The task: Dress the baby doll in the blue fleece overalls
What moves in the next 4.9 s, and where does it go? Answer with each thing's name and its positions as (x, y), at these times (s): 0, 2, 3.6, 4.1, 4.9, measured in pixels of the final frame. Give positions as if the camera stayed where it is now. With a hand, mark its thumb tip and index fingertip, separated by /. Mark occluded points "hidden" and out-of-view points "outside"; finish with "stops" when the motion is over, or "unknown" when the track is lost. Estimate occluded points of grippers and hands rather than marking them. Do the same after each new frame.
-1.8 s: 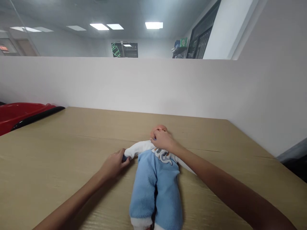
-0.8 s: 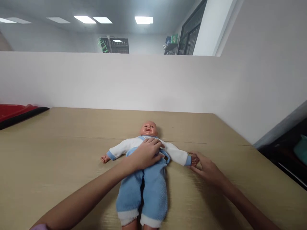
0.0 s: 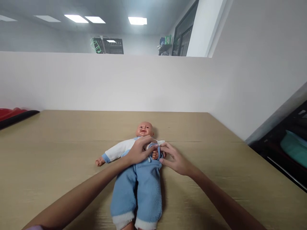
blue fleece overalls: (138, 177) (145, 174) (137, 176) stops
left hand: (157, 147)/(157, 147) (157, 142)/(153, 142) (149, 136)/(147, 137) (148, 137)/(148, 137) (128, 146)/(127, 142)
right hand: (158, 161)/(155, 154) (156, 135)/(157, 140) unknown

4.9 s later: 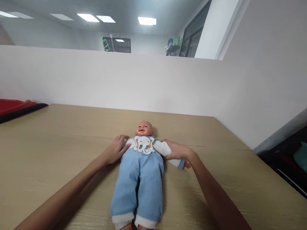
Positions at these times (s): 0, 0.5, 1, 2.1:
baby doll in white shirt: (142, 155) (142, 156) (147, 154) (152, 152)
blue fleece overalls: (140, 175) (141, 175) (147, 172) (155, 167)
left hand: (130, 145)/(130, 141) (120, 149)/(117, 146) (132, 157)/(134, 151) (178, 155)/(179, 144)
right hand: (165, 160)/(159, 146) (168, 151)/(166, 142) (167, 170)/(165, 164) (185, 150)/(185, 151)

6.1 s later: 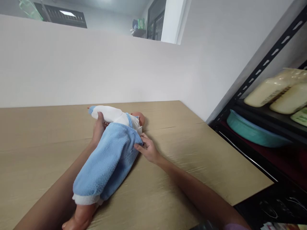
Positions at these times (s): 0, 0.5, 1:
right hand: (134, 146)/(136, 148) (138, 142)/(141, 142) (137, 142)/(139, 141)

